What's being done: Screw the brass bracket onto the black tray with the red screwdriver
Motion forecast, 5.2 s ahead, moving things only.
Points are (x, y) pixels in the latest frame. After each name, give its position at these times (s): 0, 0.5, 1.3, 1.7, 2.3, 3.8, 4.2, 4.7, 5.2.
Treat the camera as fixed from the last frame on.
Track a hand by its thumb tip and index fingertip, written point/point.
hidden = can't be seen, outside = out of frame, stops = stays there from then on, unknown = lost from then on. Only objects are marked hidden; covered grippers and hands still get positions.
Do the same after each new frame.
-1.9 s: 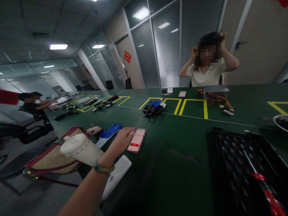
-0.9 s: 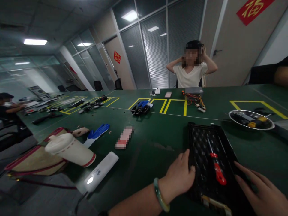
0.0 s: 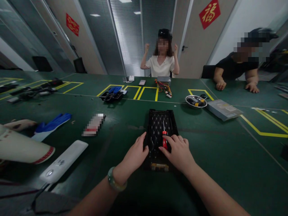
red and black screwdriver: (165, 136) (172, 130) (189, 134) (186, 139) (182, 134) (185, 137) (183, 138) (186, 138) (199, 132)
left hand: (146, 145)/(146, 132) (157, 160)/(158, 161) (158, 151)/(156, 152) (154, 146)/(154, 147) (155, 154)/(160, 154) (170, 162)/(169, 165) (170, 163)/(170, 165) (169, 164)/(171, 165) (167, 165)/(170, 166)
right hand: (162, 147)/(164, 137) (179, 136)/(176, 131) (197, 129)/(194, 133) (193, 132)/(190, 133) (187, 133)/(187, 131) (189, 132)/(188, 133) (190, 133)/(188, 134) (193, 134)/(190, 135) (207, 129)/(205, 131)

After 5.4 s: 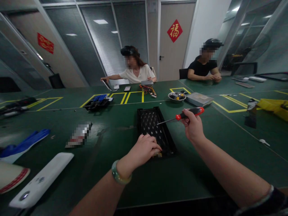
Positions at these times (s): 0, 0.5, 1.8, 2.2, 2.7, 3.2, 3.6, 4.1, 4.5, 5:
red and black screwdriver: (181, 116) (184, 125) (185, 127) (183, 134) (180, 137) (173, 136) (172, 134) (173, 133) (177, 132) (175, 129)
left hand: (160, 150)/(161, 151) (159, 149)/(162, 149) (159, 152)/(161, 152) (159, 151)/(160, 151) (159, 150)/(159, 150) (158, 152)/(158, 150) (158, 152)/(157, 150) (158, 152)/(158, 150) (159, 152)/(158, 151) (152, 137)/(152, 138)
right hand: (184, 110)/(185, 113) (186, 118)/(186, 120) (186, 120)/(187, 121) (181, 129)/(182, 130) (177, 135)/(179, 134) (172, 137)/(173, 129) (175, 138)/(172, 124) (173, 137)/(171, 124) (175, 132)/(176, 118) (172, 130)/(174, 119)

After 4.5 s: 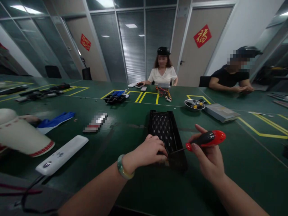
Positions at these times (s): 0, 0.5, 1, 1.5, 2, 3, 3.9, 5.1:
red and black screwdriver: (194, 144) (191, 141) (186, 141) (194, 136) (195, 137) (200, 137) (198, 146) (199, 148)
left hand: (168, 160)/(167, 158) (163, 142)/(162, 143) (161, 143)/(161, 144) (166, 152)/(166, 144) (168, 149)/(170, 151) (173, 159)/(172, 160) (173, 155)/(172, 157) (172, 163)/(174, 161)
right hand: (192, 144)/(195, 128) (188, 141)/(192, 129) (183, 142)/(185, 133) (195, 133)/(195, 128) (196, 132)/(195, 129) (199, 133)/(199, 129) (193, 146)/(195, 138) (197, 147)/(199, 137)

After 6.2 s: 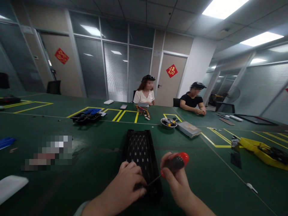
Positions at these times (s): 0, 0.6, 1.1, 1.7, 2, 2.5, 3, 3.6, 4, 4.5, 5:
red and black screwdriver: hidden (166, 170) (169, 171) (169, 171) (168, 172) (179, 166) (158, 158) (148, 157) (146, 158) (144, 164) (144, 164)
left hand: (144, 193)/(147, 188) (144, 191)/(146, 188) (144, 192)/(146, 187) (144, 192)/(146, 188) (143, 191)/(146, 189) (144, 192)/(147, 189) (146, 188)/(148, 184) (142, 167)/(144, 168) (133, 156)/(136, 155) (129, 155)/(132, 150) (122, 157)/(123, 145)

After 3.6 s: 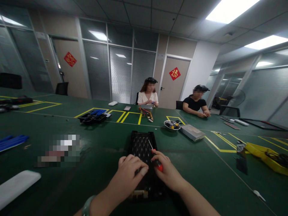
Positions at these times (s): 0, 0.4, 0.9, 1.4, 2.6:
red and black screwdriver: (156, 157) (155, 157) (154, 163) stops
left hand: (147, 168)/(149, 169) (138, 157)/(141, 157) (134, 155)/(137, 151) (127, 158)/(128, 146) (130, 153)/(128, 145)
right hand: (159, 169)/(152, 162) (153, 170)/(152, 164) (154, 168)/(147, 164) (160, 161)/(155, 150) (165, 158)/(166, 162)

